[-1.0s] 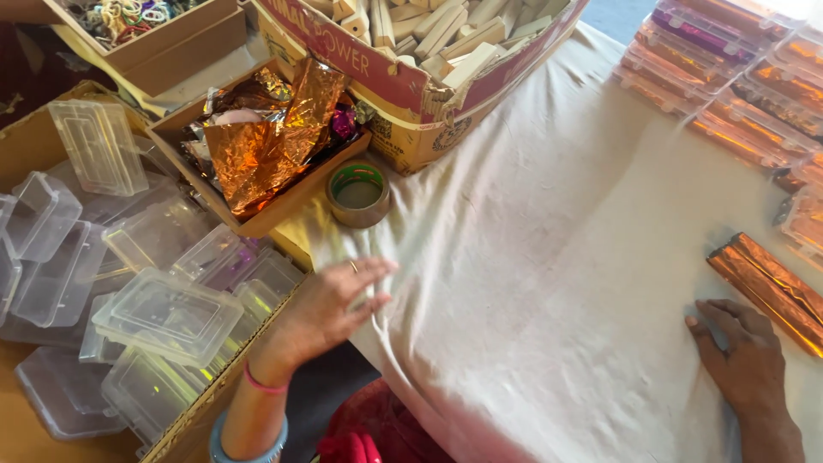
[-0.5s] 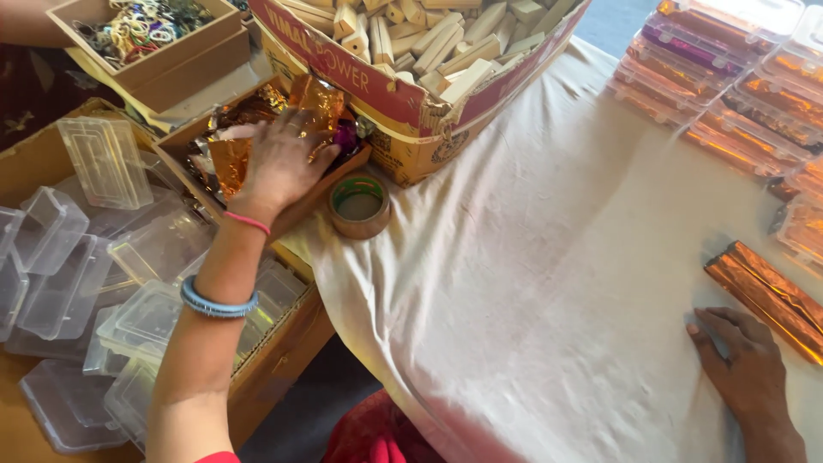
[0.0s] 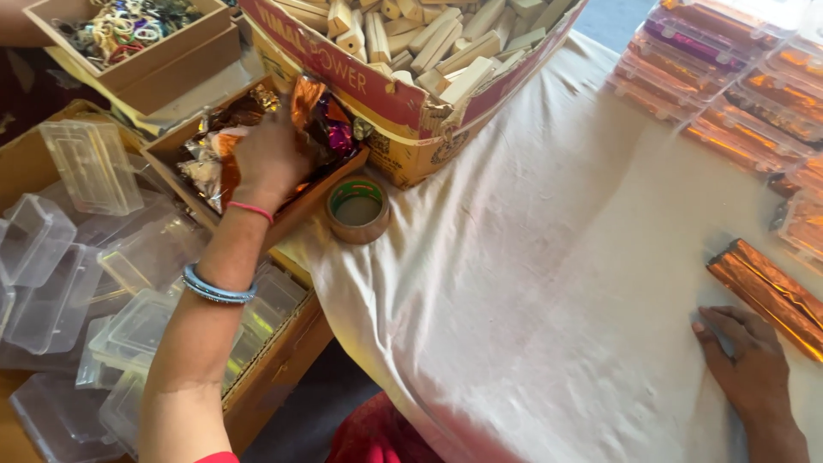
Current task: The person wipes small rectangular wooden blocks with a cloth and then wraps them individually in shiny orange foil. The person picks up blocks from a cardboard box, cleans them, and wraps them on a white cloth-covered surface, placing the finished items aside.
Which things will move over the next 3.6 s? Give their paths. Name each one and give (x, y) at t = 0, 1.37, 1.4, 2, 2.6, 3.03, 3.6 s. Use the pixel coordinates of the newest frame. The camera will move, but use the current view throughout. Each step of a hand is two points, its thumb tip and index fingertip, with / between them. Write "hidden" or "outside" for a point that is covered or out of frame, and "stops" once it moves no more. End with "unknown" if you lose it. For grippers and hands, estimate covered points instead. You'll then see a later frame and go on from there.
crumpled orange foil sheet: (291, 131) (309, 152) (314, 154) (270, 173) (273, 192) (263, 186) (219, 179)
pale pink rounded weight: (230, 139) (230, 139) (230, 139) (230, 139) (253, 136) (290, 158) (256, 154)
left hand: (324, 158)/(287, 93) (312, 183)/(296, 164) (318, 193)/(307, 170) (316, 200)/(299, 187) (325, 202)/(308, 203) (323, 195)/(293, 177) (184, 199)/(193, 186)
right hand: (703, 327)/(709, 317) (659, 296)/(666, 284) (648, 291)/(654, 278) (276, 182)/(268, 165) (255, 151)/(266, 115) (304, 173)/(294, 139) (557, 288)/(557, 260)

